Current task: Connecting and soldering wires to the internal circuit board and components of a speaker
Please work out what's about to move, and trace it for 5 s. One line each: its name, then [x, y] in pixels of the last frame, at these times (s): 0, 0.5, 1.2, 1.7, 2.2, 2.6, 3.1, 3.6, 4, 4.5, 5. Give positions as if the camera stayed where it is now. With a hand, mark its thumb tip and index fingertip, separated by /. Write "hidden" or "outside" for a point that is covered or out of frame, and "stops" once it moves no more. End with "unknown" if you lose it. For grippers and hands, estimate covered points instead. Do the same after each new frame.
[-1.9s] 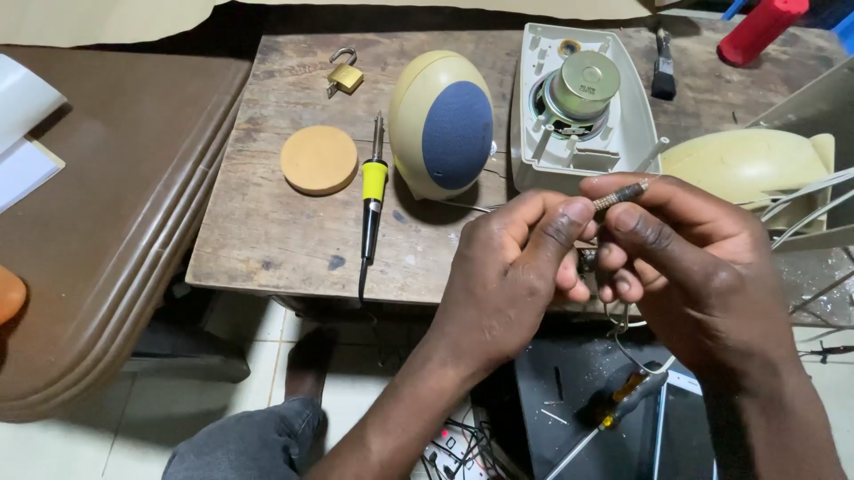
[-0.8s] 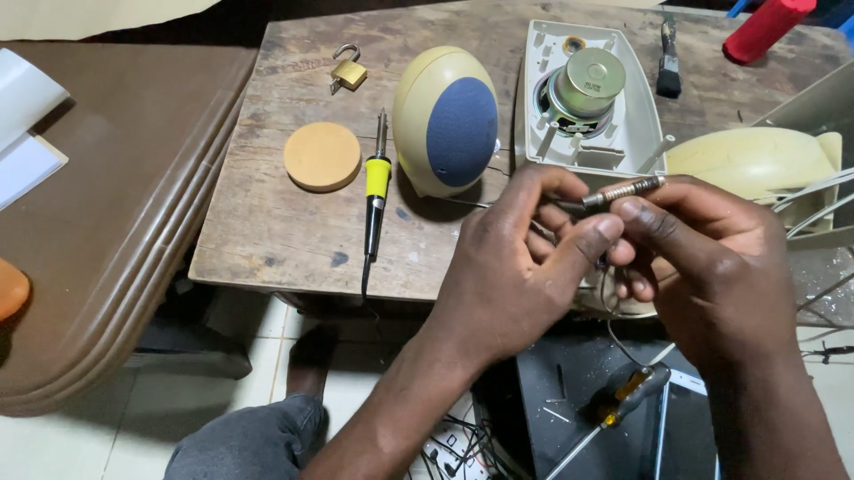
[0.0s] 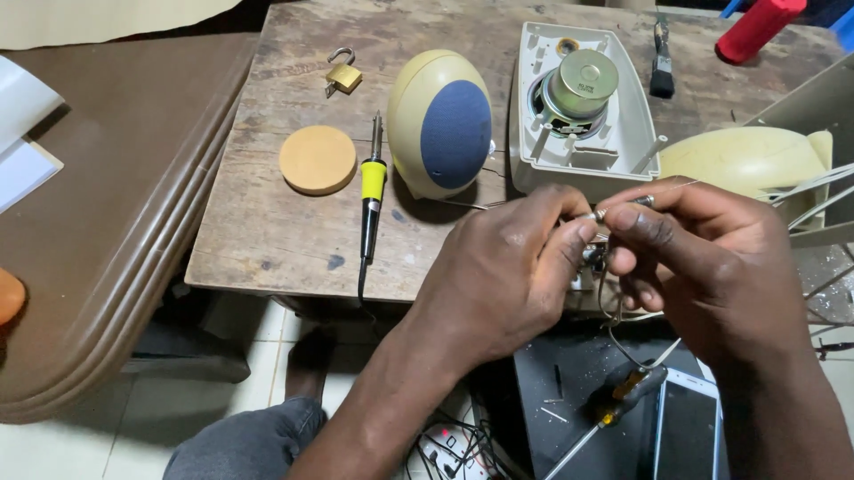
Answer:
small wire-wound cylindrical rod: [622, 207] [623, 205] [623, 202] [616, 207] [598, 204] [588, 210] [601, 214] [614, 219] [547, 182] [564, 195] [565, 178]
left hand: [585, 227]/[582, 222] [582, 200]/[593, 254] [589, 208]/[585, 270] [601, 233]/[600, 217] [578, 224]/[586, 192] [575, 220]/[575, 195] [598, 312]/[629, 302] [595, 222]/[608, 224] [532, 189]/[538, 171] [542, 207]/[549, 198] [546, 192]/[548, 186]
right hand: [621, 215]/[605, 215] [615, 226]/[598, 205] [618, 227]/[595, 187] [615, 222]/[604, 222] [619, 220]/[605, 228] [612, 233]/[598, 233] [637, 226]/[629, 221] [641, 242]/[617, 238] [575, 271]/[543, 273] [599, 254]/[567, 251] [609, 268]/[571, 268]

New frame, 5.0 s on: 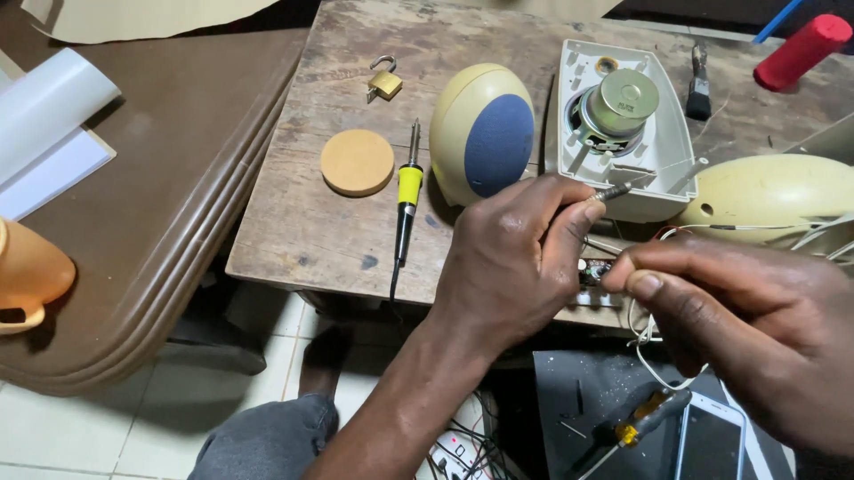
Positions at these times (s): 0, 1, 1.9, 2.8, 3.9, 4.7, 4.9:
small wire-wound cylindrical rod: [608, 193] [654, 320] [627, 223] [614, 220] [661, 301] [630, 261] [632, 249]
left hand: [590, 206]/[590, 201] [628, 309]/[649, 324] [596, 223]/[613, 253] [595, 234]/[600, 224] [631, 290]/[639, 308] [613, 265]/[609, 271] [611, 258]/[608, 258]
right hand: [646, 284]/[606, 282] [663, 271]/[641, 271] [645, 271]/[627, 267] [651, 258]/[629, 260] [649, 274]/[638, 264] [655, 279]/[648, 271] [658, 268]/[644, 258]

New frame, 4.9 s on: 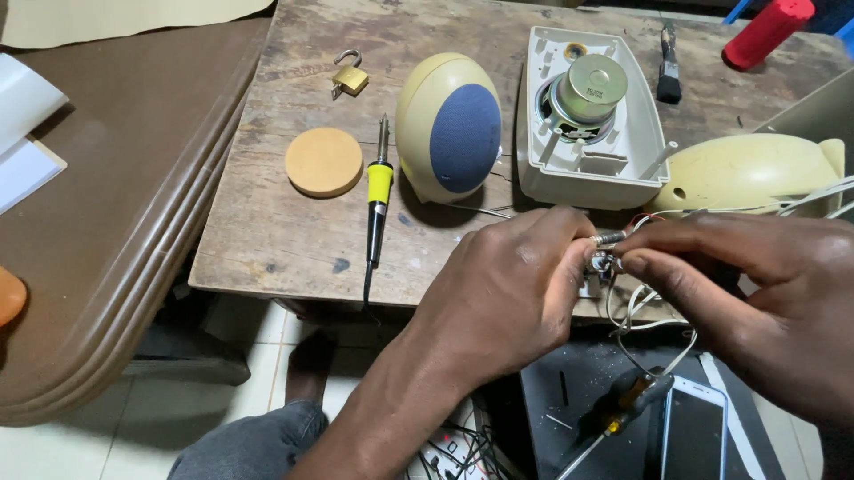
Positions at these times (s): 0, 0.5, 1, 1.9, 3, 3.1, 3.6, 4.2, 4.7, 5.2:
small wire-wound cylindrical rod: [604, 240] [592, 221] [585, 194] [637, 319] [579, 232] [583, 227] [603, 200] [599, 192] [598, 208] [628, 219]
left hand: [584, 250]/[581, 250] [568, 240]/[568, 231] [569, 212]/[567, 224] [610, 302]/[616, 337] [558, 243]/[565, 264] [573, 265]/[583, 258] [577, 216]/[595, 231] [581, 205]/[595, 225] [583, 227]/[584, 216] [602, 219]/[616, 254]
right hand: [632, 257]/[619, 248] [617, 240]/[608, 235] [617, 232]/[608, 219] [616, 255]/[602, 262] [631, 218]/[612, 235] [628, 212]/[612, 232] [664, 197]/[650, 211] [669, 193]/[643, 204] [666, 197]/[655, 219] [662, 220]/[649, 214]

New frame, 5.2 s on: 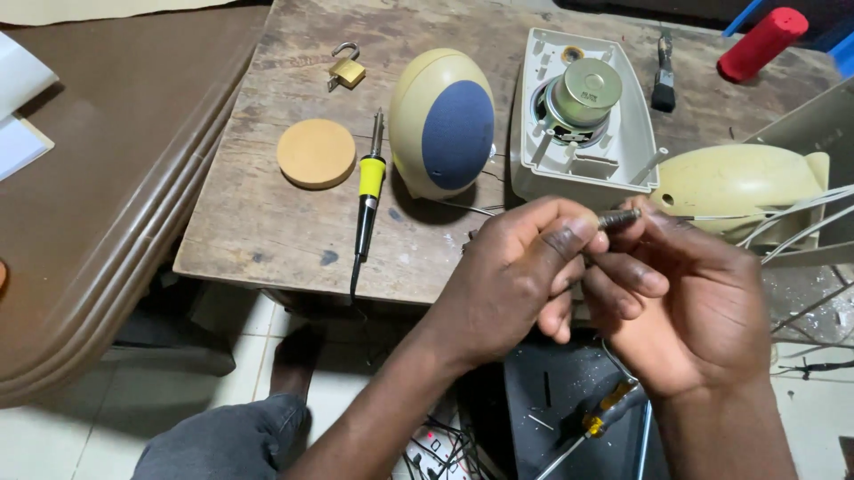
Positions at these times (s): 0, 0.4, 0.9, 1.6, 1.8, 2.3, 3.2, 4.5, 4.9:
small wire-wound cylindrical rod: [612, 220] [622, 286] [586, 248] [612, 208] [614, 210] [631, 278] [586, 206] [610, 195] [609, 201]
left hand: [586, 218]/[600, 254] [598, 281]/[606, 311] [571, 240]/[565, 268] [588, 206]/[593, 237] [588, 206]/[602, 240] [609, 263]/[615, 304] [563, 199]/[554, 234] [582, 185]/[593, 215] [579, 178]/[576, 231]
right hand: [646, 222]/[634, 216] [628, 228]/[621, 233] [610, 240]/[604, 239] [623, 245]/[616, 253] [625, 237]/[614, 253] [627, 253]/[617, 266] [597, 221]/[602, 207] [620, 219]/[611, 219] [615, 224]/[612, 222]

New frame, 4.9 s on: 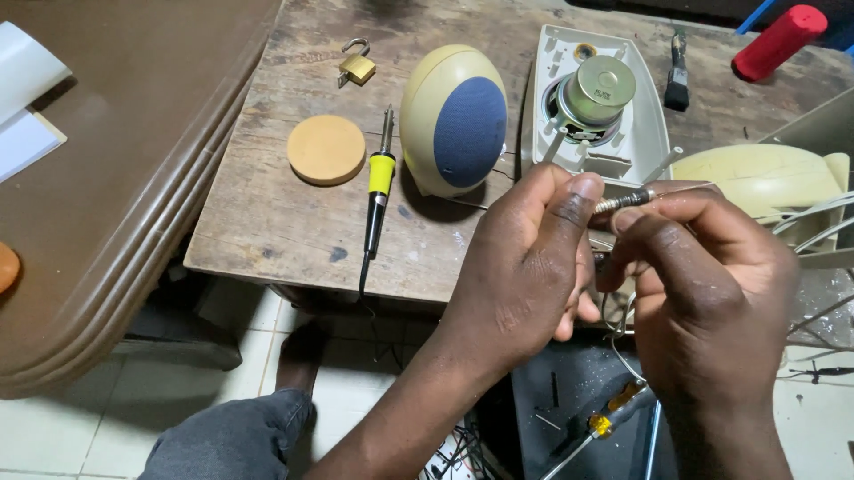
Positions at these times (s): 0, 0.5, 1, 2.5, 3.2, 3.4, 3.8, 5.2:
small wire-wound cylindrical rod: [622, 201] [633, 196] [632, 193] [652, 207] [659, 215] [652, 210] [651, 208] [639, 227]
left hand: [592, 177]/[588, 231] [623, 214]/[630, 218] [613, 213]/[629, 189] [617, 218]/[644, 189] [629, 226]/[659, 217] [624, 223]/[654, 210] [615, 218]/[647, 212] [623, 231]/[636, 238]
right hand: [628, 224]/[625, 222] [644, 220]/[634, 216] [641, 212]/[635, 221] [673, 232]/[662, 226] [652, 251]/[653, 251] [670, 229]/[656, 234] [657, 222]/[660, 202] [654, 233]/[649, 201]

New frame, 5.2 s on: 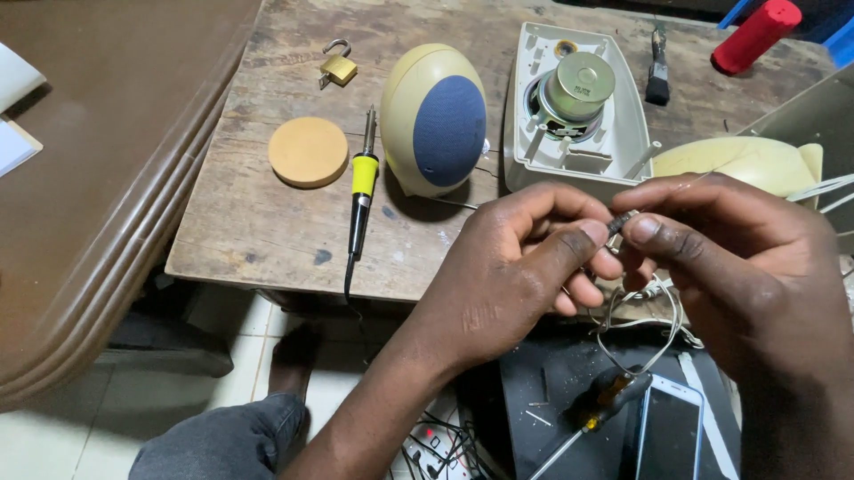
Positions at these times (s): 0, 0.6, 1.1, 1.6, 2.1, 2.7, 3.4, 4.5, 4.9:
small wire-wound cylindrical rod: [618, 223] [613, 228] [607, 214] [608, 207] [613, 203] [620, 207] [608, 200] [606, 191] [617, 199]
left hand: [601, 227]/[615, 234] [605, 255]/[607, 231] [603, 227]/[603, 215] [592, 221]/[597, 202] [576, 222]/[597, 209] [590, 220]/[616, 201] [574, 221]/[595, 207] [575, 210]/[597, 182] [594, 213]/[613, 188]
right hand: [633, 228]/[628, 197] [631, 228]/[626, 195] [627, 234]/[624, 192] [603, 229]/[611, 228] [601, 226]/[611, 232] [629, 229]/[629, 228] [612, 224]/[607, 219] [615, 217]/[612, 197] [622, 220]/[614, 216]

